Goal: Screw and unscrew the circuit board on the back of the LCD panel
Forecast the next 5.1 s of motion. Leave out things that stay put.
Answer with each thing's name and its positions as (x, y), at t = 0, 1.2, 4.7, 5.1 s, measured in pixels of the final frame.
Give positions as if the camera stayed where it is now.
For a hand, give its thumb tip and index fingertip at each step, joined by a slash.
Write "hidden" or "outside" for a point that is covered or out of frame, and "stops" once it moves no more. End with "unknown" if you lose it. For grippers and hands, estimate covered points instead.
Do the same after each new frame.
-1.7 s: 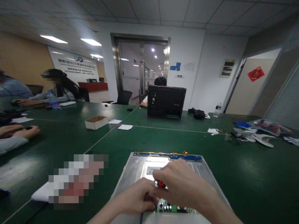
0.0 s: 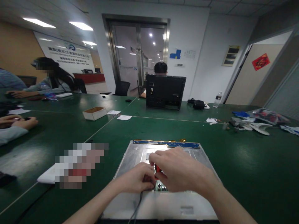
right hand: (157, 174)/(157, 170) (152, 173)/(157, 170) (153, 168)/(157, 169) (156, 178)/(153, 169)

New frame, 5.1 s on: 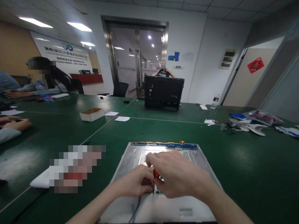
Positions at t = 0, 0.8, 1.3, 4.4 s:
left hand: (153, 191)/(154, 193) (149, 191)/(152, 196) (150, 191)/(148, 195) (150, 191)/(153, 195)

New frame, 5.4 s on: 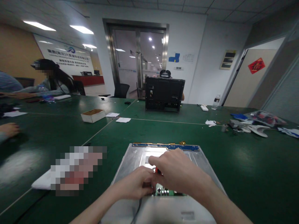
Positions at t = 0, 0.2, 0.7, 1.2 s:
right hand: (152, 175)/(156, 170) (152, 175)/(155, 173) (151, 178)/(157, 175) (154, 182)/(154, 174)

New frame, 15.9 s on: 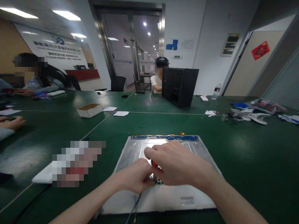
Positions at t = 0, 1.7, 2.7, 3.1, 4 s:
orange and black screwdriver: (154, 164) (158, 161) (194, 141) (198, 140) (197, 142)
right hand: (154, 167)/(153, 162) (157, 165)/(157, 162) (191, 142)/(191, 138) (195, 140)/(196, 138) (196, 143)/(197, 139)

